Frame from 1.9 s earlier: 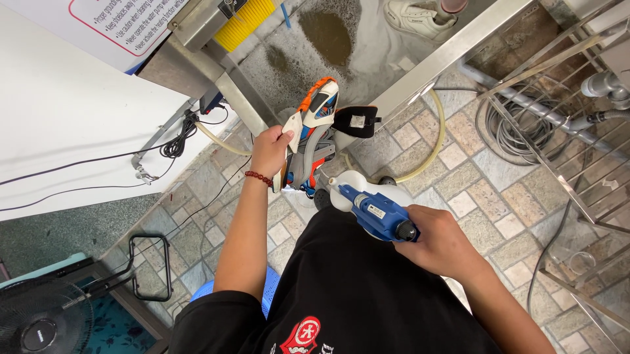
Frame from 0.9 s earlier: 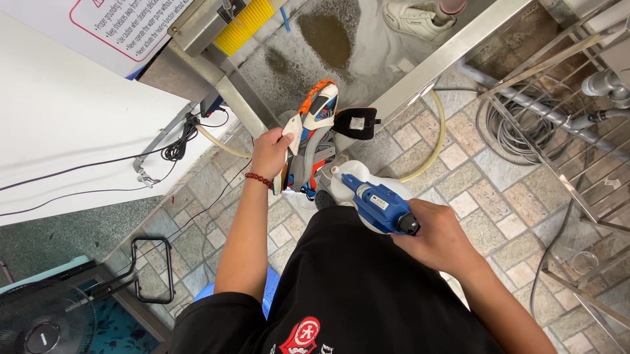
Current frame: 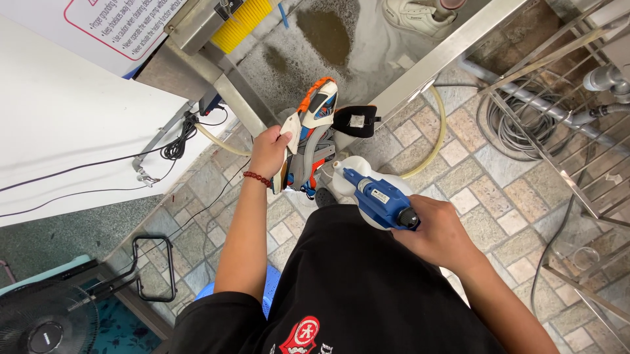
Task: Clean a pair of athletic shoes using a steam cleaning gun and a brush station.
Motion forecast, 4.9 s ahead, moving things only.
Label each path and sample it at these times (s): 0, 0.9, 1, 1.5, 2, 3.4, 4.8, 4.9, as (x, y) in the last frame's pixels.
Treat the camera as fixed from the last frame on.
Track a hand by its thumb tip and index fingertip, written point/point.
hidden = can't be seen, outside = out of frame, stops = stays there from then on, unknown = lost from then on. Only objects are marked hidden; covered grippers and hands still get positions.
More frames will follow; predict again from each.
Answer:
blue cleaning spray gun with white bottle: (378, 198) (377, 196) (378, 193) (377, 188) (377, 186) (389, 199) (398, 204) (399, 205)
left hand: (290, 133)/(281, 144) (287, 137)/(281, 147) (287, 137)/(281, 147) (287, 137)/(280, 148) (288, 138)/(279, 148) (288, 138)/(278, 146) (291, 139)/(299, 109) (298, 139)/(301, 125)
right hand: (396, 232)/(403, 214) (394, 230)/(405, 215) (392, 226)/(403, 213) (391, 222)/(401, 210) (391, 219)/(398, 205) (401, 232)/(409, 211) (407, 235)/(411, 216) (408, 235)/(412, 214)

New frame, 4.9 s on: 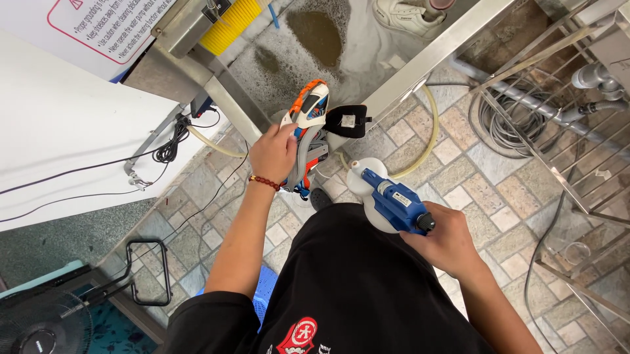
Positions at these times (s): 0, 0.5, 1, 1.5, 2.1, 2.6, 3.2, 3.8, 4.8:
blue cleaning spray gun with white bottle: (395, 203) (392, 203) (398, 205) (400, 207) (397, 207) (385, 202) (382, 201) (393, 195) (394, 202)
left hand: (293, 139)/(295, 125) (309, 145)/(302, 114) (310, 130)/(310, 121) (305, 117)/(302, 104) (282, 109)/(280, 107) (288, 115)/(285, 114) (292, 119)/(289, 116) (302, 128)/(287, 123) (304, 127)/(288, 114)
right hand: (405, 233)/(408, 211) (405, 234)/(408, 214) (409, 237)/(415, 217) (410, 239)/(416, 222) (409, 241)/(414, 222) (398, 236)/(402, 212) (397, 234)/(401, 213) (404, 229)/(414, 212) (407, 236)/(413, 215)

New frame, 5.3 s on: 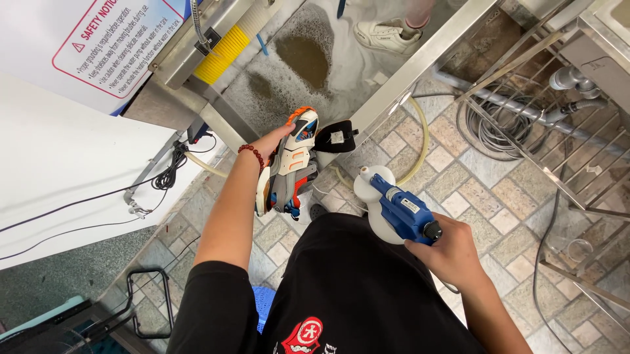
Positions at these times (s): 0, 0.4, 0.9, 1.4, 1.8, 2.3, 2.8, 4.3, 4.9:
orange, blue, white and gray sneaker: (292, 160) (280, 138) (263, 117) (260, 116) (261, 70) (258, 40) (212, 95) (246, 103) (247, 105)
blue cleaning spray gun with white bottle: (402, 210) (406, 210) (383, 211) (377, 217) (401, 208) (407, 204) (412, 197) (392, 226) (386, 222)
left hand: (293, 126)/(297, 134) (262, 129)/(259, 104) (240, 127)/(234, 78) (237, 125)/(234, 77) (263, 103)/(234, 47) (269, 76)/(261, 7) (171, 113)/(169, 69) (200, 97)/(211, 83) (209, 114)/(211, 60)
right hand: (410, 243)/(416, 226) (409, 243)/(415, 225) (389, 248)/(389, 226) (387, 252)/(387, 218) (398, 241)/(401, 222) (406, 238)/(413, 224) (402, 241)/(404, 227) (382, 258)/(387, 240) (391, 262)/(393, 237)

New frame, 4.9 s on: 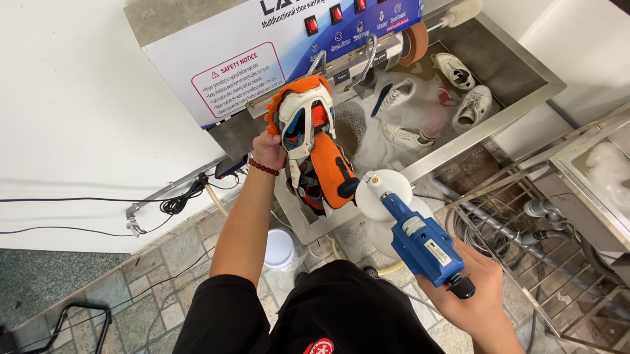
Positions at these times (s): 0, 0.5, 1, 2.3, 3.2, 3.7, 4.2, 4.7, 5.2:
orange, blue, white and gray sneaker: (307, 143) (315, 140) (318, 143) (310, 148) (303, 152) (312, 165) (311, 162) (308, 173) (286, 205)
blue cleaning spray gun with white bottle: (421, 241) (419, 237) (424, 242) (425, 244) (452, 244) (433, 254) (411, 256) (423, 243) (412, 242)
left hand: (278, 140)/(291, 105) (289, 140)/(301, 104) (291, 144)/(309, 111) (280, 145)/(296, 112) (266, 139)/(276, 127) (278, 159)/(289, 152) (276, 159)/(288, 150) (276, 167)/(292, 159) (258, 206)/(254, 202)
right hand: (421, 278)/(427, 253) (424, 274)/(434, 245) (426, 279)/(435, 251) (426, 281)/(432, 249) (435, 271)/(445, 266) (423, 279)/(429, 264) (415, 287)/(421, 258) (421, 272)/(428, 260) (415, 269)/(422, 256)

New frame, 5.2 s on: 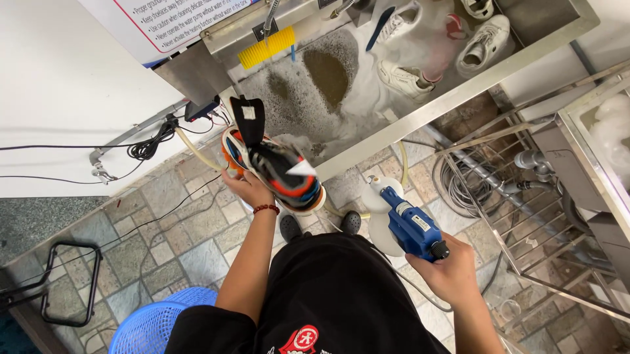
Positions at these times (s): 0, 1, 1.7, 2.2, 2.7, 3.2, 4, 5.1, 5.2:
orange, blue, white and gray sneaker: (273, 167) (284, 168) (282, 169) (279, 168) (293, 164) (290, 142) stops
blue cleaning spray gun with white bottle: (409, 225) (407, 227) (416, 230) (406, 233) (402, 240) (395, 243) (396, 241) (389, 241) (389, 240)
left hand: (241, 169)/(236, 164) (294, 180)/(290, 150) (308, 210)/(318, 195) (302, 200)/(314, 186) (292, 187)/(303, 173) (292, 159)/(298, 135) (297, 155)/(299, 128) stops
right hand: (410, 256)/(419, 241) (416, 261)/(419, 239) (422, 260)/(427, 237) (419, 262)/(422, 241) (419, 270)/(424, 251) (414, 275)/(413, 247) (411, 276)/(412, 247) (407, 275)/(407, 248) (406, 275)/(406, 246)

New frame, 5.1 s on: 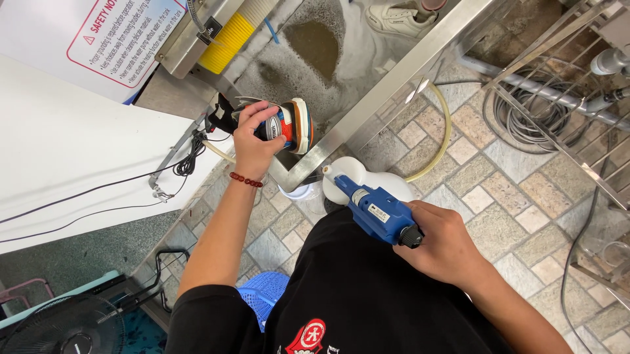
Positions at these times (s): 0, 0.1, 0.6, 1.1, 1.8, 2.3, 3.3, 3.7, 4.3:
orange, blue, white and gray sneaker: (274, 125) (274, 124) (273, 123) (274, 123) (274, 116) (277, 119) (270, 129) (270, 129) (263, 132)
left hand: (282, 137)/(278, 111) (283, 138)/(278, 111) (282, 136)/(276, 108) (283, 134)/(276, 106) (287, 127)/(276, 98) (293, 134)/(275, 105) (282, 147)/(264, 116) (279, 150)/(261, 117) (267, 148)/(256, 110)

